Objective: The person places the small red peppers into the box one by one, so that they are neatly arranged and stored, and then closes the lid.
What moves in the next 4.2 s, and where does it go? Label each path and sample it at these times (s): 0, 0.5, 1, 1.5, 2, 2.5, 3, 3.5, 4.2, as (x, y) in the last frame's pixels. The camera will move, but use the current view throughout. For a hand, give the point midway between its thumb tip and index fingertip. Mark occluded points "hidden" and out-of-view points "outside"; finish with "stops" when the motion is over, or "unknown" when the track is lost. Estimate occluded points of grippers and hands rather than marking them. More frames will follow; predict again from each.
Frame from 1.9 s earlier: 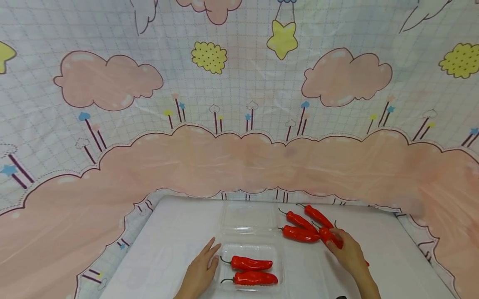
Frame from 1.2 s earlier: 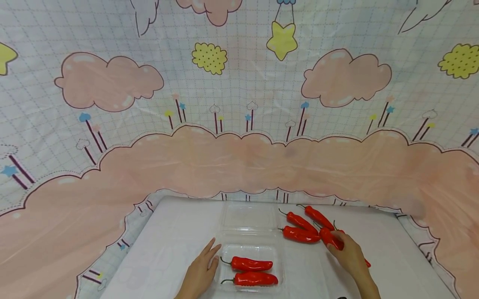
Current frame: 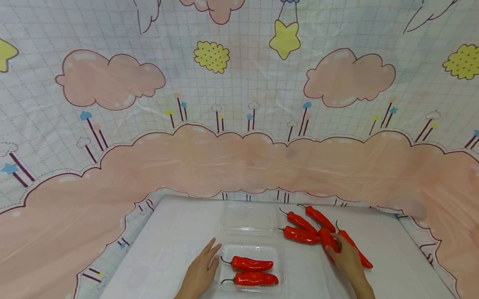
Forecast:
red pepper: (329, 243) (329, 242) (329, 240) (328, 237) (326, 235) (320, 233) (313, 235) (304, 233) (295, 235)
right hand: (324, 241) (325, 241) (326, 239) (325, 236) (323, 234) (316, 234) (310, 234) (304, 232) (291, 233)

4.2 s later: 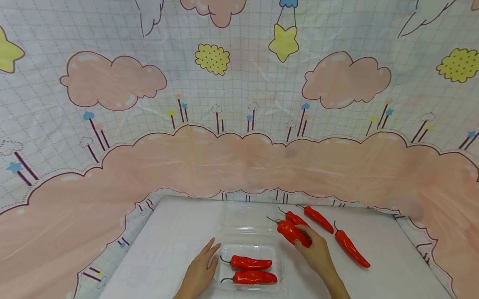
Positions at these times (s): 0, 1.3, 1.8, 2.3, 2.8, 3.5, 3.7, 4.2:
red pepper: (293, 234) (270, 241) (262, 245) (255, 247) stops
right hand: (290, 232) (266, 240) (258, 243) (252, 247) (248, 250) stops

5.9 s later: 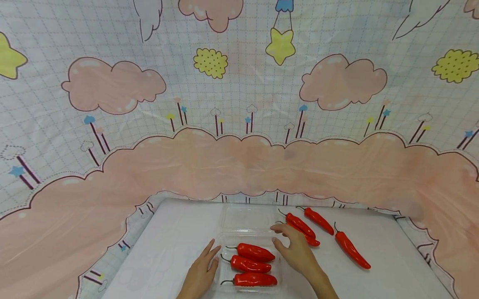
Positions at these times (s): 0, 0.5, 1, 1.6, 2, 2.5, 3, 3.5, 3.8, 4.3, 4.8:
right hand: (266, 234) (274, 230) (284, 226) (299, 222) (306, 222) (318, 220) (326, 223) (330, 225) (331, 227) (336, 229) (339, 233)

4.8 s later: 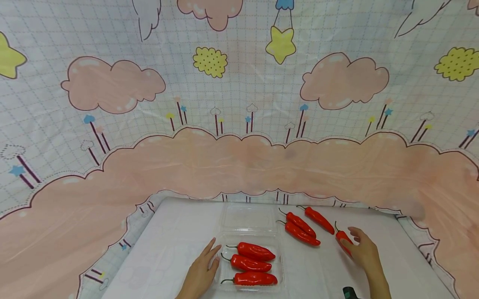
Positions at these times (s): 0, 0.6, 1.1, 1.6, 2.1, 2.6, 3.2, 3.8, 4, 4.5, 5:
red pepper: (347, 242) (347, 242) (347, 242) (347, 242) (349, 247) (348, 247) (347, 245) (338, 241) (337, 239) (331, 234) (325, 233)
right hand: (340, 233) (341, 239) (342, 242) (344, 244) (344, 246) (344, 245) (343, 242) (334, 236) (332, 234) (326, 229) (318, 225)

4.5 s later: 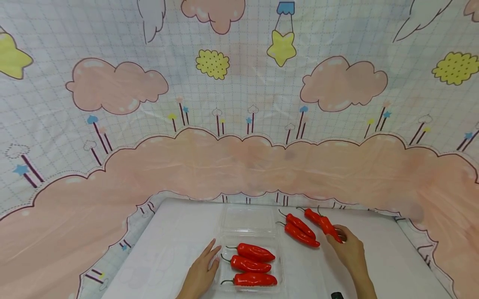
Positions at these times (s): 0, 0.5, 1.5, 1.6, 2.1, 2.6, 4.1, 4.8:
red pepper: (331, 230) (324, 226) (298, 227) (295, 228) (285, 232) (279, 235) (259, 247) (253, 252)
right hand: (325, 230) (317, 226) (292, 227) (289, 228) (279, 232) (273, 235) (254, 248) (246, 255)

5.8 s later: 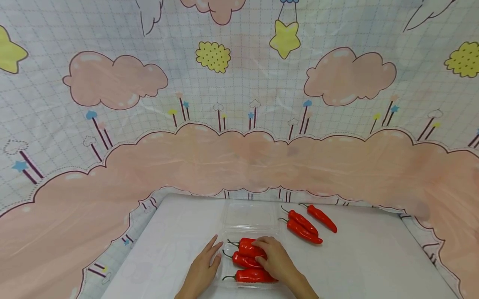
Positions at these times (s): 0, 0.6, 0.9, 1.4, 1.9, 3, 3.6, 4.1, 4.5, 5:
right hand: (248, 252) (249, 252) (249, 251) (250, 244) (255, 238) (270, 230) (285, 224) (297, 221) (299, 222) (299, 225)

